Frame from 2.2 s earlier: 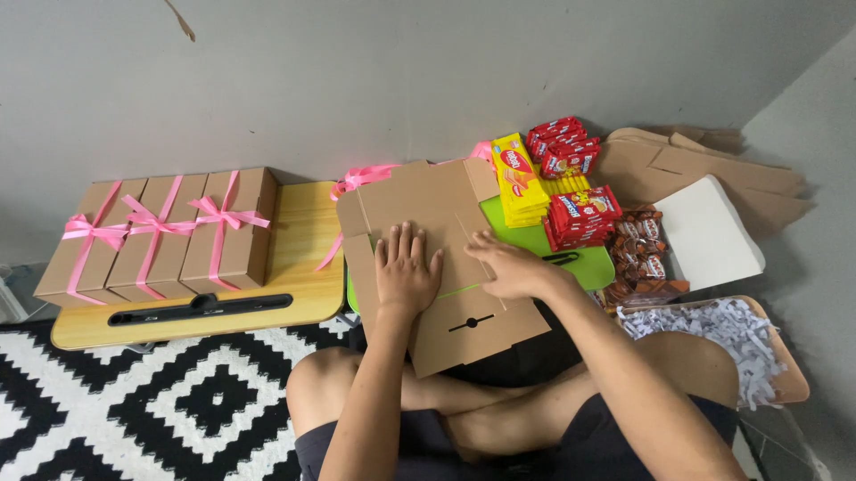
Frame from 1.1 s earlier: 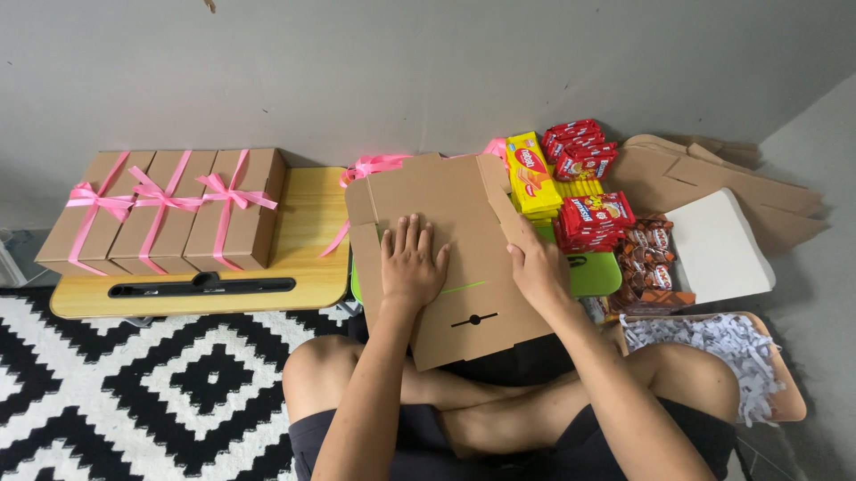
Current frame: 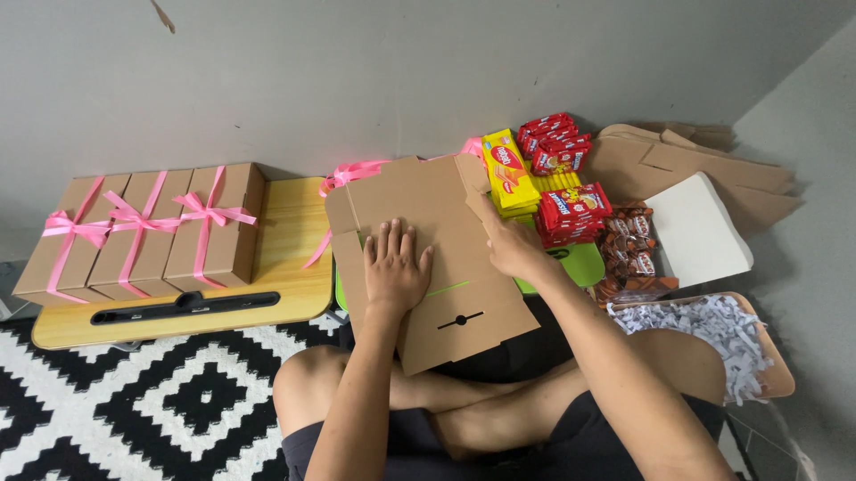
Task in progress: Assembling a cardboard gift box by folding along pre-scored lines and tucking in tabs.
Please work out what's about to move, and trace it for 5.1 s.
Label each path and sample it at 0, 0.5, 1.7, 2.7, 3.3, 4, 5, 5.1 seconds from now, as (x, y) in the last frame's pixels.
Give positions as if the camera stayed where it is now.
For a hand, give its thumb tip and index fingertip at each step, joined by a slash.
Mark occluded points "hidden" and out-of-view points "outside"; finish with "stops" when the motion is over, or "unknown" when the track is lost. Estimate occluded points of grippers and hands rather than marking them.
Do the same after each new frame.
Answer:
right hand: (494, 241)/(483, 198) (475, 245)/(485, 223) (465, 257)/(467, 244) (484, 269)/(466, 246) (499, 283)/(474, 266) (505, 295)/(478, 267) (500, 284)/(475, 253) (492, 269)/(469, 241)

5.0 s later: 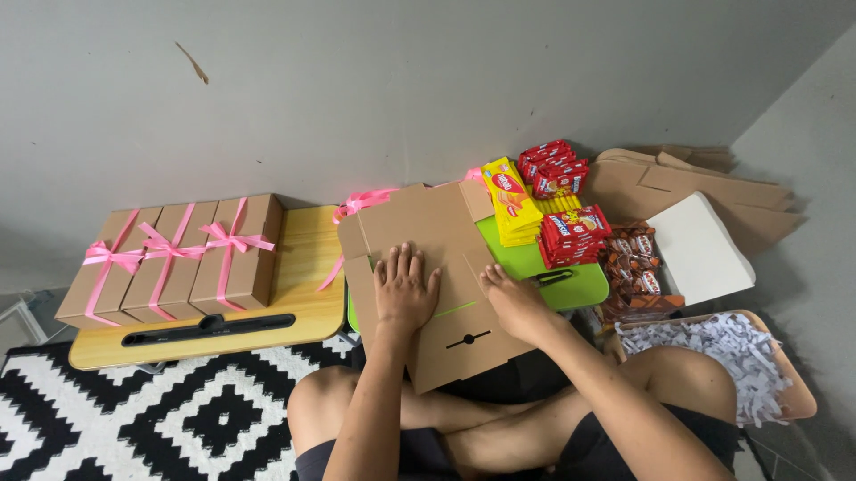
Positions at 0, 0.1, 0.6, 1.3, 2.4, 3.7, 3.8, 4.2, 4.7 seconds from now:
right hand: (510, 304)/(485, 274) (502, 290)/(479, 262) (509, 310)/(492, 280) (502, 301)/(485, 272) (507, 305)/(489, 285) (495, 296)/(482, 278) (492, 296)/(482, 278) (486, 295)/(477, 276) (466, 273)/(469, 253)

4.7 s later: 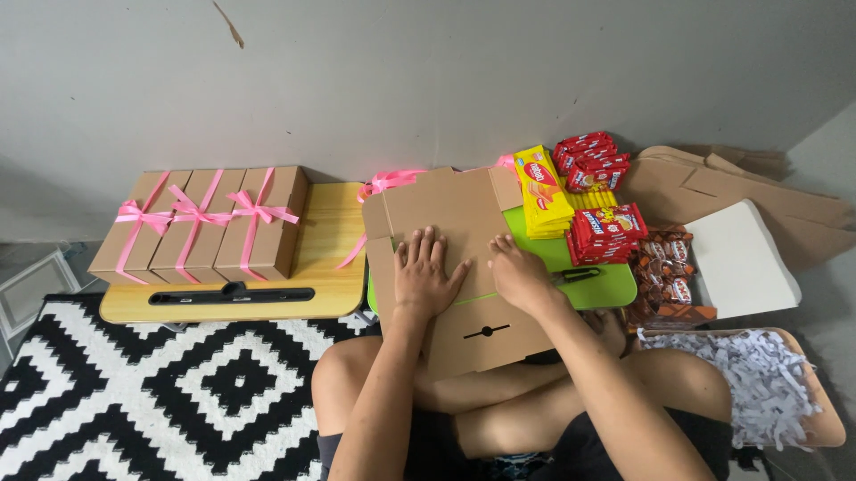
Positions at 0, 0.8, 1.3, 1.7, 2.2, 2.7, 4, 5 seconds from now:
left hand: (470, 263)/(442, 242) (392, 272)/(367, 245) (374, 289)/(391, 275) (395, 371)/(395, 291) (403, 298)/(385, 285) (401, 295)/(368, 301) (434, 278)/(428, 269) (441, 299)/(427, 270)
right hand: (491, 263)/(495, 243) (510, 295)/(503, 272) (517, 307)/(505, 271) (528, 304)/(506, 274) (515, 291)/(501, 277) (500, 274)/(505, 274) (497, 274)/(506, 253) (496, 276)/(494, 251)

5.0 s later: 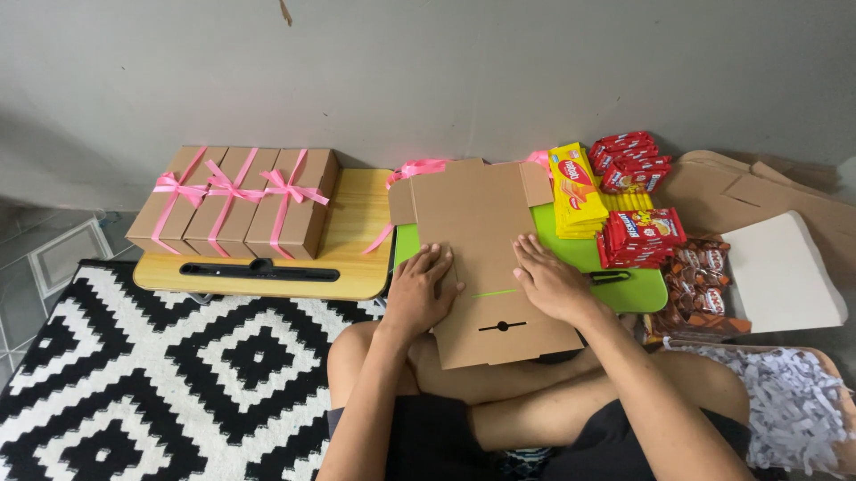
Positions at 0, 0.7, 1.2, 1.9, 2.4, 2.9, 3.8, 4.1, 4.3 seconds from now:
left hand: (461, 286)/(449, 257) (454, 273)/(446, 246) (456, 270)/(445, 246) (439, 263)/(434, 240) (472, 279)/(425, 235) (467, 273)/(451, 255) (475, 273)/(450, 246) (461, 259)/(443, 237) (459, 259)/(435, 234)
right hand: (518, 269)/(518, 244) (520, 265)/(519, 237) (519, 265)/(522, 247) (528, 263)/(539, 237) (533, 272)/(548, 228) (547, 252)/(550, 251) (510, 268)/(522, 246) (533, 256)/(538, 234) (548, 243)/(551, 224)

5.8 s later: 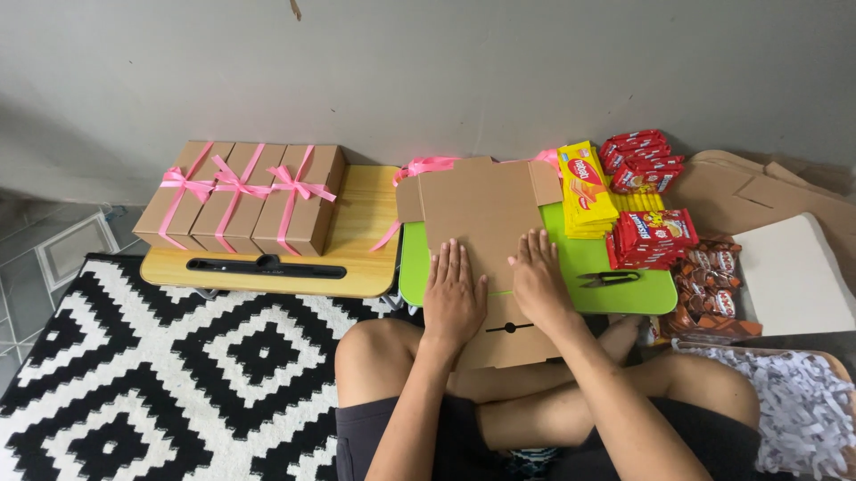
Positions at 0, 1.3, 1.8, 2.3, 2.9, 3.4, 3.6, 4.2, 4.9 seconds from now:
left hand: (485, 277)/(461, 249) (488, 278)/(462, 251) (487, 280)/(463, 252) (477, 278)/(461, 248) (467, 271)/(458, 242) (432, 265)/(424, 241) (431, 264)/(425, 239) (452, 263)/(440, 254) (474, 271)/(455, 245)
right hand: (513, 256)/(524, 238) (553, 246)/(552, 243) (554, 245)/(554, 251) (527, 263)/(530, 262) (528, 263)/(531, 262) (538, 254)/(544, 252) (570, 248)/(567, 246) (552, 247)/(548, 239) (523, 264)/(531, 253)

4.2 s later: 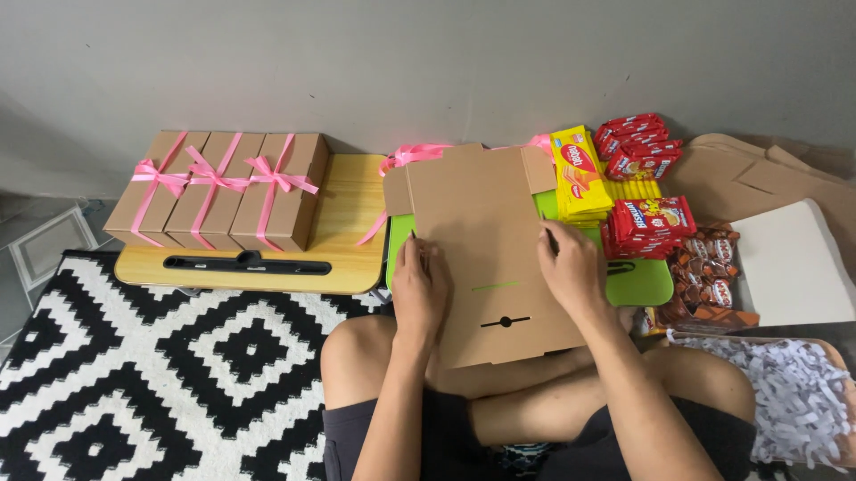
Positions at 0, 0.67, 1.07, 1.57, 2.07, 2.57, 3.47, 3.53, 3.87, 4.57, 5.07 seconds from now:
left hand: (442, 255)/(430, 246) (465, 262)/(445, 236) (466, 262)/(446, 237) (457, 264)/(445, 237) (454, 264)/(444, 238) (447, 265)/(438, 241) (453, 268)/(442, 244) (454, 268)/(444, 244) (452, 266)/(444, 242) (454, 265)/(445, 242) (439, 260)/(434, 237)
right hand: (544, 235)/(540, 227) (515, 253)/(523, 241) (515, 253)/(521, 241) (523, 251)/(521, 243) (526, 246)/(527, 247) (516, 251)/(516, 244) (522, 250)/(524, 249) (520, 253)/(522, 249) (528, 247)/(528, 244) (535, 238)/(534, 239) (540, 239)/(537, 239)

